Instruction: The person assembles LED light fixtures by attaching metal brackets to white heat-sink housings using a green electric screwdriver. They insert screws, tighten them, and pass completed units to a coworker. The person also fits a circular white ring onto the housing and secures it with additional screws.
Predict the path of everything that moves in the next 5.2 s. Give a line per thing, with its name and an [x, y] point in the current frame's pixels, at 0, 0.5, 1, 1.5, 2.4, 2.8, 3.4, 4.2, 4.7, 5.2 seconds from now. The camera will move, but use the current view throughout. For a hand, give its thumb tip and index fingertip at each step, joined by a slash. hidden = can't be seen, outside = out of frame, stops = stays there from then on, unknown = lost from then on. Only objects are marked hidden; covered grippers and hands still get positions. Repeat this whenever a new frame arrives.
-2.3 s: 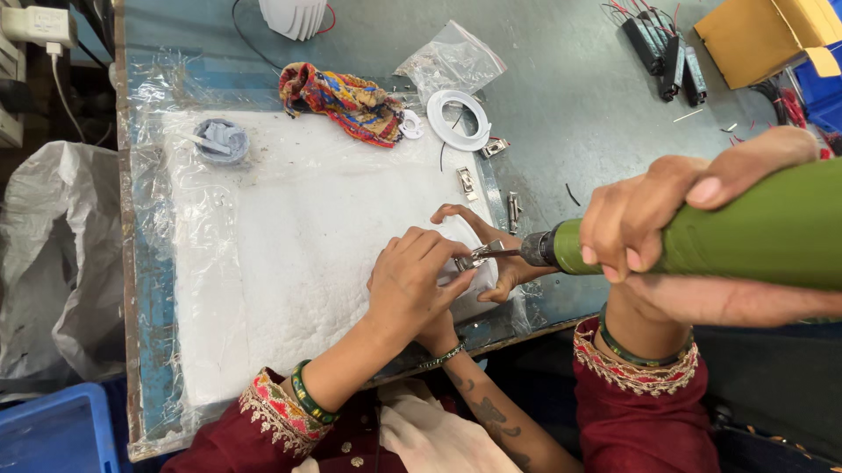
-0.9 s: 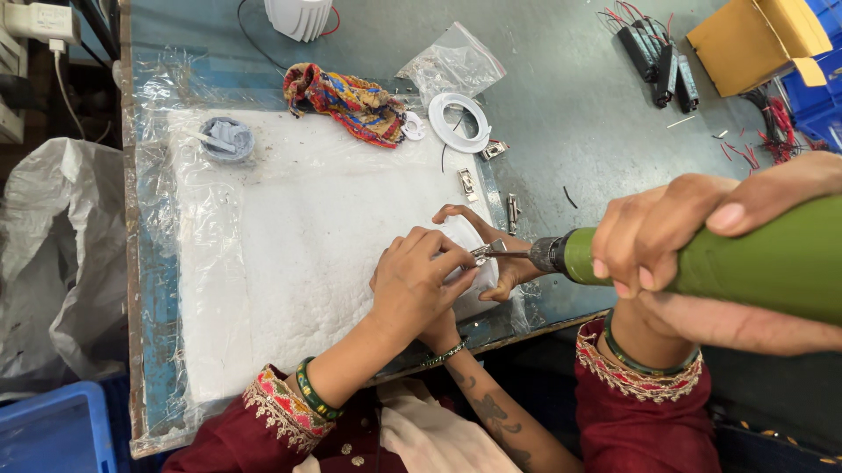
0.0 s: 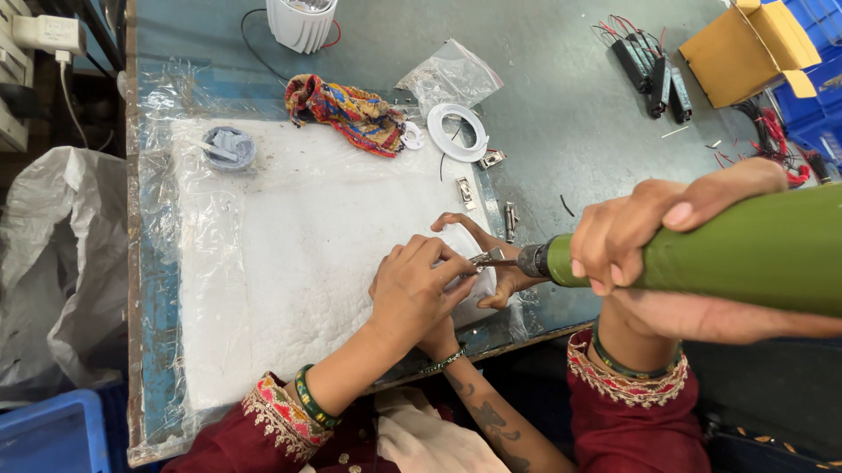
green electric screwdriver: [710, 252] [702, 268] [699, 229] [688, 203] [674, 222] [675, 173] [681, 243] [671, 243] [677, 247] [681, 256]
left hand: [470, 280]/[465, 270] [474, 281]/[468, 261] [476, 280]/[471, 263] [477, 282]/[472, 264] [481, 290]/[478, 270] [479, 283]/[475, 260] [481, 293]/[476, 272] [484, 299]/[480, 277] stops
right hand: outside/[687, 227] outside/[676, 238] outside/[667, 200] outside/[668, 176] [813, 250]/[675, 184] outside/[660, 156] [753, 248]/[690, 212] [735, 231]/[698, 212] [729, 240]/[703, 227] [748, 234]/[714, 225]

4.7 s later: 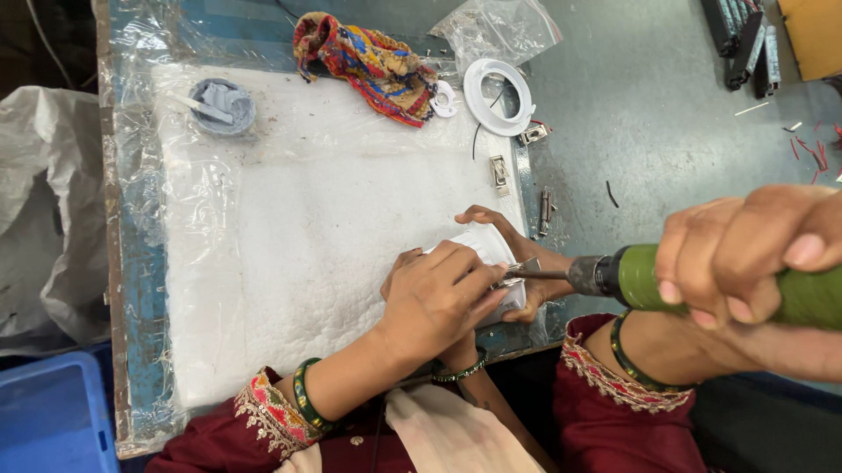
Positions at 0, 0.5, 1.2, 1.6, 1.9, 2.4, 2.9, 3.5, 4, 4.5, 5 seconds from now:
green electric screwdriver: [750, 282] [750, 290] [746, 293] [745, 296] [745, 298] [715, 323] [714, 321] [713, 308] [825, 165] outside [678, 115]
left hand: [501, 295]/[498, 272] [505, 294]/[505, 271] [504, 295]/[504, 272] [504, 294]/[504, 273] [504, 295]/[504, 272] [508, 308]/[508, 280] [512, 317]/[511, 289] [512, 314]/[509, 292] [506, 283]/[514, 196] [567, 230]/[559, 199] [477, 169]/[471, 163]
right hand: [821, 285]/[794, 267] outside/[806, 263] [823, 271]/[792, 278] [816, 270]/[785, 309] [820, 274]/[785, 309] [818, 310]/[792, 316] [825, 307]/[778, 306] [774, 277]/[715, 263] outside/[825, 147] outside [770, 227]/[556, 85]

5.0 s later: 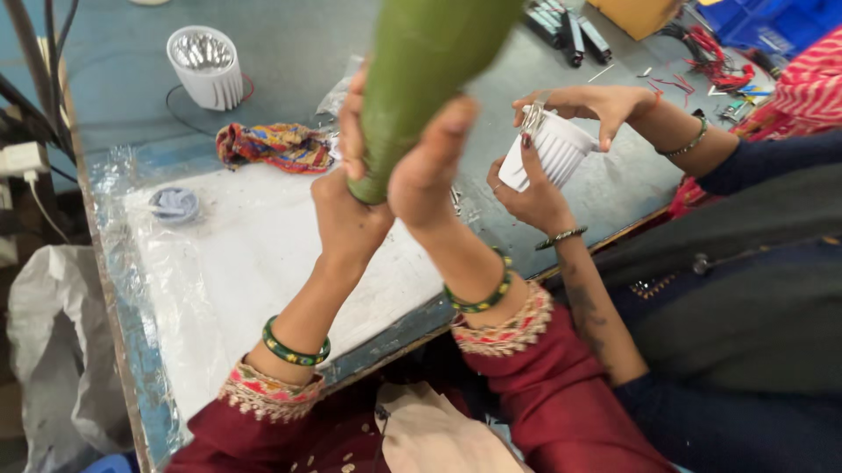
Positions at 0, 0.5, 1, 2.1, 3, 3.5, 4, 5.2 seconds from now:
green electric screwdriver: [418, 72] [400, 121] [352, 113] [364, 67] [330, 34] [302, 3] [324, 34] [503, 29]
left hand: [392, 189]/[387, 187] [421, 306]/[405, 308] [385, 246]/[387, 259] [372, 275]/[359, 248] [358, 295]/[353, 290] [361, 298]/[355, 291] [421, 262]/[413, 239] [352, 237]/[338, 222]
right hand: [487, 103]/[362, 92] [484, 98]/[360, 181] [396, 144]/[332, 152] [334, 141]/[336, 107] [320, 143]/[324, 118] [292, 116]/[298, 97] outside [461, 8]/outside

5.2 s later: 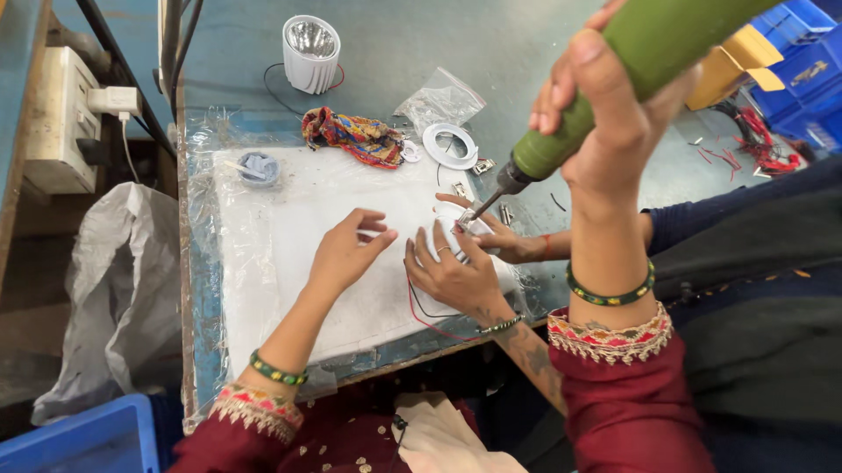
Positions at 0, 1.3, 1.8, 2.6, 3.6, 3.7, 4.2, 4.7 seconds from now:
green electric screwdriver: [618, 72] [635, 154] [629, 152] [625, 161] [474, 78] [445, 67] outside outside
left hand: [393, 234]/[380, 217] [499, 298]/[482, 224] [510, 277]/[497, 225] [503, 284]/[496, 235] [472, 255]/[447, 210] [459, 247]/[444, 218] [398, 243]/[397, 227] [327, 101]/[274, 63]
right hand: [587, 47]/[593, 41] [639, 98]/[634, 75] [612, 82]/[623, 78] [600, 118]/[601, 156] [477, 48]/[486, 25] [448, 51]/[461, 20] [446, 189]/[455, 157] [442, 283]/[440, 274]

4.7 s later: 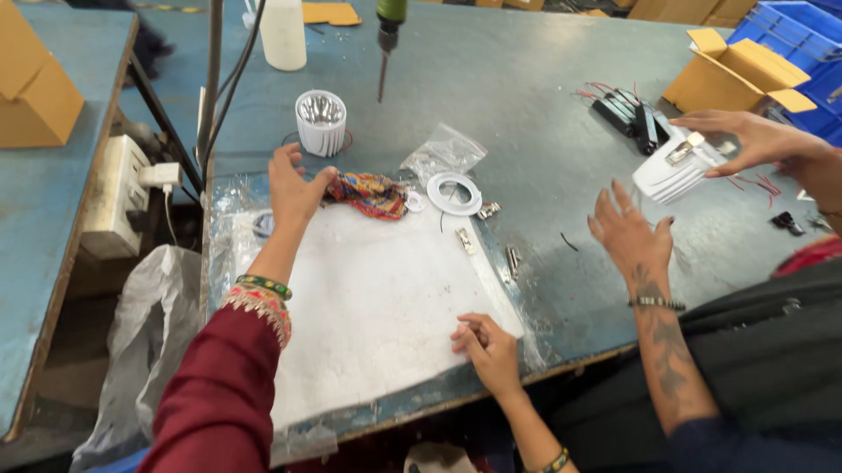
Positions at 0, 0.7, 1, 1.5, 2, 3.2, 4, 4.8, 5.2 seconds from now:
white ribbed LED housing with reflector: [321, 122] [310, 114] [232, 76] [367, 292] [403, 295] [384, 312] [402, 316] stops
white circular trim ring: [454, 193] [454, 193] [454, 193] [454, 193] [455, 191] [563, 287] [550, 287] [468, 396] [334, 402]
left hand: [342, 161]/[296, 132] [335, 103]/[258, 70] [256, 62]/outside [384, 307]/[340, 241] [420, 342]/[376, 265] [392, 352]/[353, 286] [443, 393]/[430, 329] [488, 453]/[436, 320] [347, 415]/[284, 326]
right hand: [461, 328]/[459, 319] [456, 346]/[454, 339] [455, 328]/[453, 320] [455, 272]/[454, 263] [449, 220]/[447, 195] [599, 276]/[584, 274] [574, 282]/[556, 278] [529, 369]/[507, 355] outside

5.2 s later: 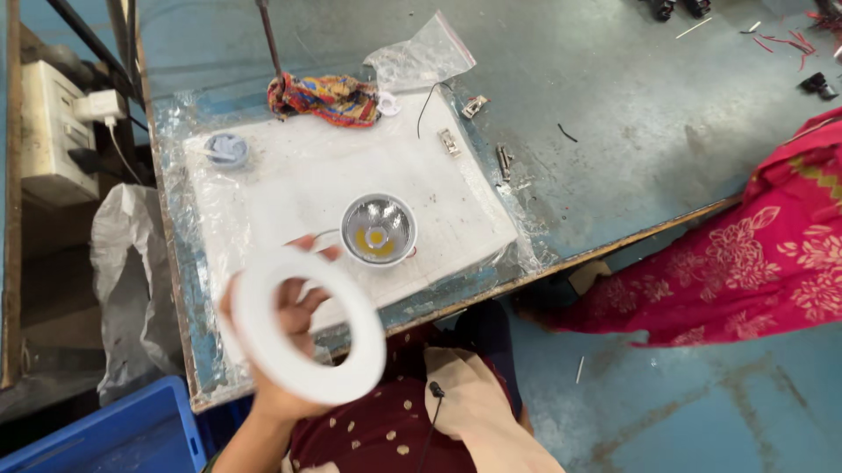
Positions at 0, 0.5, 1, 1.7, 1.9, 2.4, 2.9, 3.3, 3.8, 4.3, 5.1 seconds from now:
white ribbed LED housing with reflector: [378, 231] [378, 231] [378, 231] [378, 231] [378, 231] [383, 219] [375, 225] [336, 244] [422, 241] [427, 247] [433, 253]
white circular trim ring: [311, 325] [469, 359] [468, 347] [459, 350] [501, 294] [598, 236] [580, 244] [574, 253] [509, 249] [467, 234] [470, 245]
left hand: [336, 334]/[263, 257] [479, 407]/[470, 313] [479, 403]/[455, 296] [439, 327]/[490, 320] [434, 320]/[420, 284] [425, 243]/[350, 201] [383, 246]/[365, 200] [337, 286]/[330, 213] [437, 282]/[425, 205] [461, 297]/[448, 208] [482, 311]/[460, 218]
right hand: [480, 402]/[490, 401] [530, 332]/[510, 326] [525, 379]/[466, 288] [469, 407]/[451, 311] [509, 360]/[511, 226] [655, 239]/[598, 196] [643, 243]/[574, 204] [637, 253]/[568, 215] [542, 278]/[507, 201] [484, 276]/[470, 200] [488, 301]/[477, 218]

